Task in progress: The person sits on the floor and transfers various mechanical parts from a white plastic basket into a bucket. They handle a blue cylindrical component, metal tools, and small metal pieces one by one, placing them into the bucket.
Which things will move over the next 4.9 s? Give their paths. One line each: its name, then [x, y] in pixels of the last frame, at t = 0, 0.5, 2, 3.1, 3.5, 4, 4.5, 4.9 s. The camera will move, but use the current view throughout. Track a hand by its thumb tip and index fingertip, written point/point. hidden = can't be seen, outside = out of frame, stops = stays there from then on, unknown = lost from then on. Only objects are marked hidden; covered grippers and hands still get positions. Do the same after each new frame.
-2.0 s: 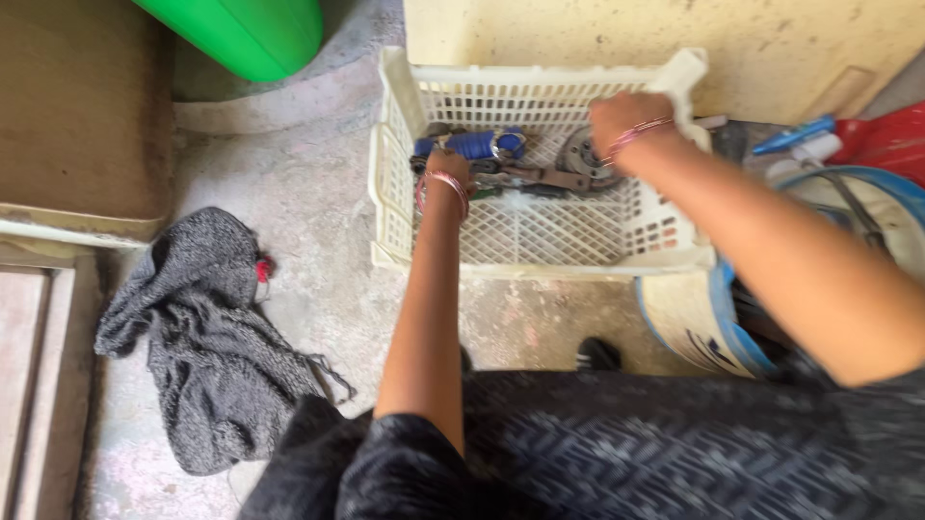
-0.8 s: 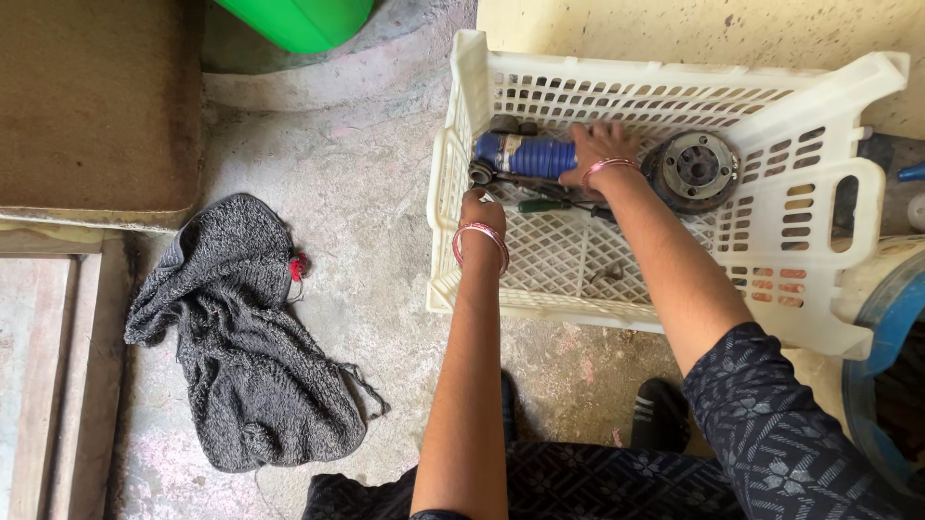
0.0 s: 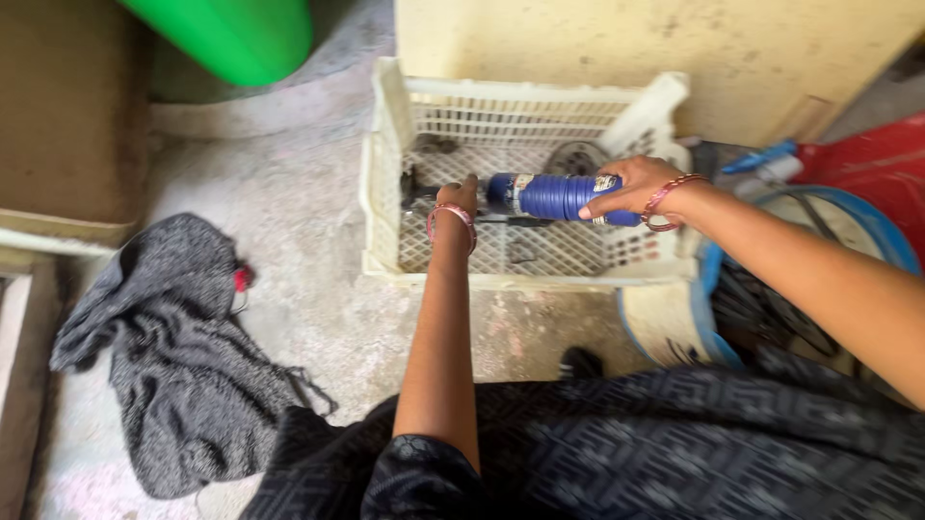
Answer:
blue ribbed container top half: [598, 199] [730, 260] [676, 163] [708, 153] [702, 154] [712, 150] [711, 162] [707, 180]
blue container bottom half with metal bits: [517, 194] [638, 232] [507, 240] [546, 230] [543, 212] [576, 246] [566, 237] [565, 241]
left hand: [474, 170]/[474, 187] [620, 182]/[606, 198] [505, 193]/[518, 206] [534, 184]/[558, 196] [518, 182]/[547, 180] [573, 180]/[613, 192] [560, 180]/[592, 197] [562, 182]/[575, 192]
right hand: [588, 220]/[599, 198] [721, 294]/[708, 226] [692, 198]/[700, 110] [722, 174]/[737, 109] [717, 173]/[739, 107] [734, 160]/[768, 88] [737, 173]/[793, 65] [724, 179]/[761, 76]

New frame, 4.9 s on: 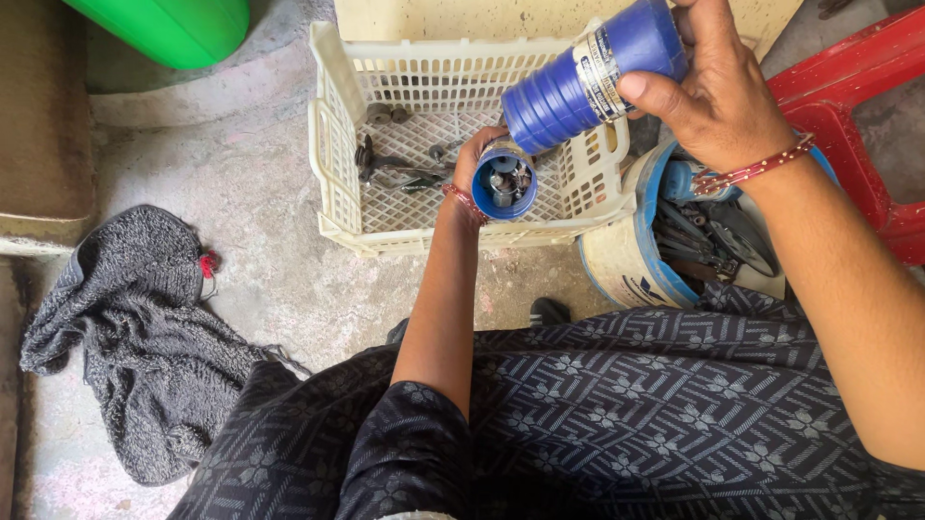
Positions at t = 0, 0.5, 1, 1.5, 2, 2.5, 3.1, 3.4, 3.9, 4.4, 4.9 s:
blue ribbed container top half: [594, 78] [573, 116] [584, 128] [575, 144] [657, 113] [744, 274] [726, 273] [695, 252] [705, 251] stops
blue container bottom half with metal bits: [503, 181] [498, 164] [501, 167] [503, 171] [559, 146] [711, 224] [686, 244] [664, 229] [675, 227] stops
left hand: [501, 127]/[515, 137] [490, 134]/[513, 147] [483, 140]/[501, 151] [475, 147]/[489, 161] [528, 121]/[541, 140] [721, 184]/[685, 179] [669, 256]/[668, 245] [663, 225]/[665, 211] [424, 124]/[423, 116] [394, 180]/[390, 173] [386, 172]/[380, 160]
right hand: [620, 84]/outside [584, 132]/[594, 46] [610, 157]/[601, 85] [586, 178]/[583, 106] [670, 120]/[679, 69] [774, 258]/[742, 267] [754, 311]/[749, 275] [709, 232]/[718, 224] [542, 100]/[569, 60] [450, 177]/[456, 149] [448, 169]/[444, 166]

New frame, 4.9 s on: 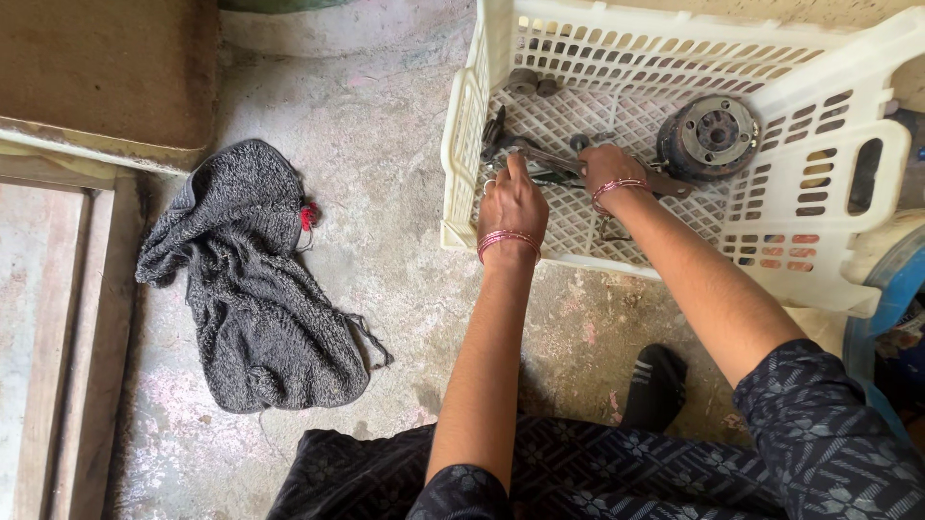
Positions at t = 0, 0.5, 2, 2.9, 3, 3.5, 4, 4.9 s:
steel spanner: [551, 159] [619, 152] hidden hidden hidden hidden hidden hidden
long chrome socket wrench: hidden hidden [599, 165] [599, 165] [599, 165] [578, 171] [604, 181] [799, 235]
left hand: [520, 181]/[514, 163] [516, 174]/[506, 138] [882, 306]/[881, 298] [527, 193]/[515, 170] [524, 187]/[521, 181] [524, 192]/[515, 178] [524, 192]/[511, 171] [706, 220]/[702, 175]
right hand: [584, 171]/[580, 164] [663, 156]/[662, 147] outside [706, 178]/[692, 174] [673, 175]/[656, 173] [637, 174]/[621, 157] [691, 174]/[682, 174] [916, 297]/[901, 296]

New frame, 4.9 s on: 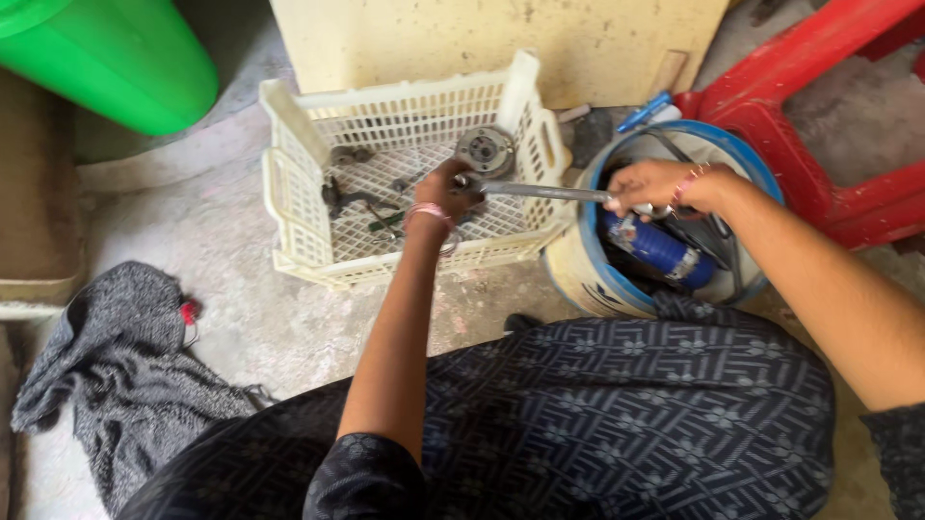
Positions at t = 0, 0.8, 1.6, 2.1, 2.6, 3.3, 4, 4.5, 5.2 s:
blue container bottom half with metal bits: [629, 233] [629, 233] [629, 233] [625, 231] [622, 238] [645, 251] stops
long chrome socket wrench: [542, 192] [671, 248] [687, 242] [669, 214] [652, 221] hidden hidden hidden hidden
flat rusty metal tool: hidden hidden hidden hidden hidden hidden [465, 188] [466, 197] [564, 156]
left hand: [483, 199]/[470, 172] [628, 213]/[636, 205] [648, 214]/[658, 193] [671, 279]/[680, 252] [663, 277]/[664, 267] [503, 170]/[510, 157] [398, 210]/[394, 200] [414, 200]/[409, 192] [533, 144]/[539, 151]
right hand: [614, 207]/[616, 212] [705, 294]/[704, 287] [716, 280]/[716, 271] [715, 260]/[714, 258] [705, 265]/[705, 270] [664, 156]/[659, 155] [500, 196]/[496, 196] [505, 202]/[500, 200] [589, 177]/[596, 162]

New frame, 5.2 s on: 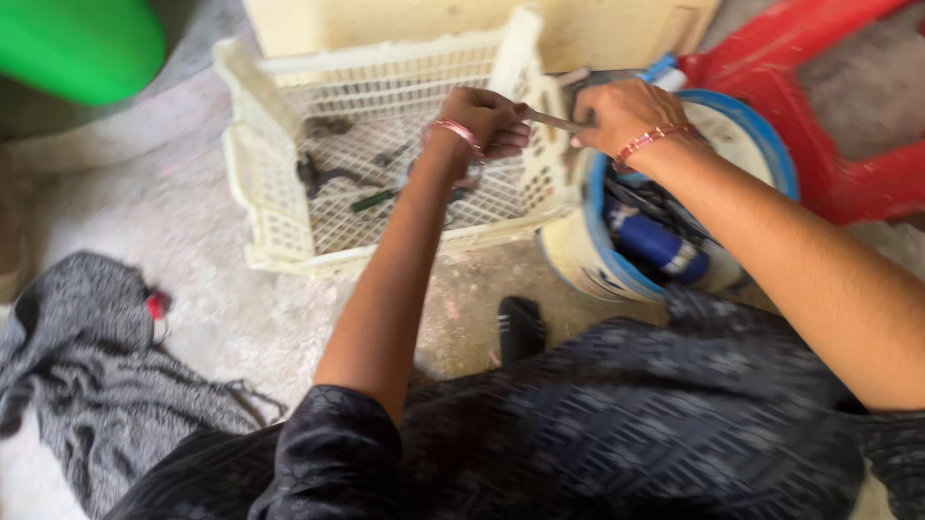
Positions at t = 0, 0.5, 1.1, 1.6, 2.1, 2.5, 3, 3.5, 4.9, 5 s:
flat rusty metal tool: [551, 121] [670, 207] hidden hidden hidden hidden hidden hidden hidden hidden
green-handled screwdriver: [376, 199] [376, 199] [376, 199] [376, 199] [402, 196] [403, 198] [401, 188] [573, 133] hidden hidden
left hand: [517, 109]/[523, 116] [649, 194]/[638, 190] [500, 121]/[509, 81] [395, 197]/[391, 174] [396, 211]/[382, 202] [397, 217]/[382, 207] [397, 207]/[391, 193] [539, 139]/[543, 130] [517, 197]/[531, 178] [490, 202]/[505, 184]
right hand: [579, 143]/[586, 126] [681, 222]/[686, 211] [620, 145]/[620, 143] [482, 162]/[475, 162] [447, 177]/[434, 176] [444, 184]/[438, 182] [456, 161]/[449, 164] [619, 160]/[623, 148] [468, 113]/[469, 111] [434, 124]/[435, 122]

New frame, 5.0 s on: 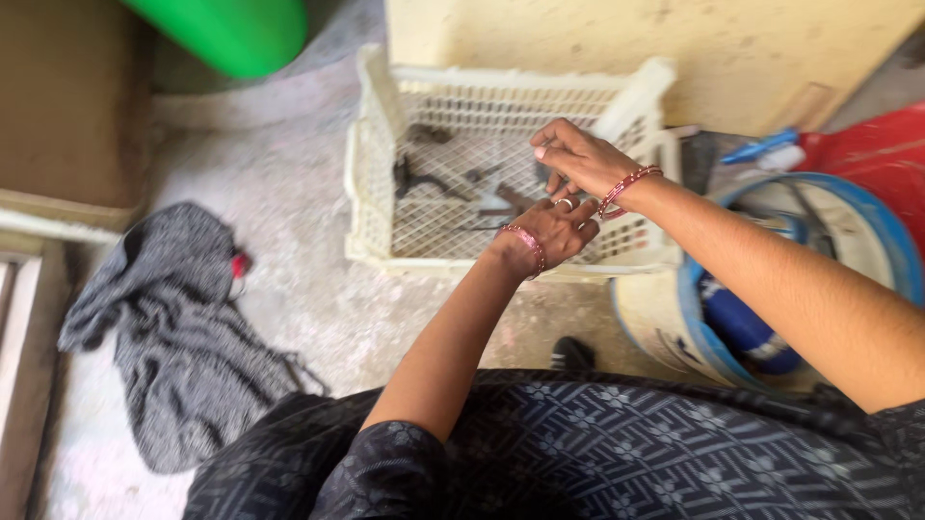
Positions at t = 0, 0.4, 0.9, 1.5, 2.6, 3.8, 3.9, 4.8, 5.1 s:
black-handled screwdriver: [512, 229] [512, 229] [512, 229] [505, 240] [786, 270] hidden hidden hidden hidden
left hand: [568, 240]/[587, 225] [524, 222]/[554, 206] [451, 234]/[458, 218] [449, 235]/[438, 213] [737, 233]/[744, 224] [499, 204]/[485, 173] [479, 211]/[458, 189] [485, 221]/[469, 220] [480, 225]/[468, 231]
right hand: [536, 155]/[535, 151] [480, 147]/[474, 142] [534, 224]/[533, 213] [530, 255]/[530, 229] [820, 301]/[823, 277] [751, 236]/[741, 231] [708, 215]/[698, 209] [490, 222]/[457, 205] [487, 234]/[454, 209]

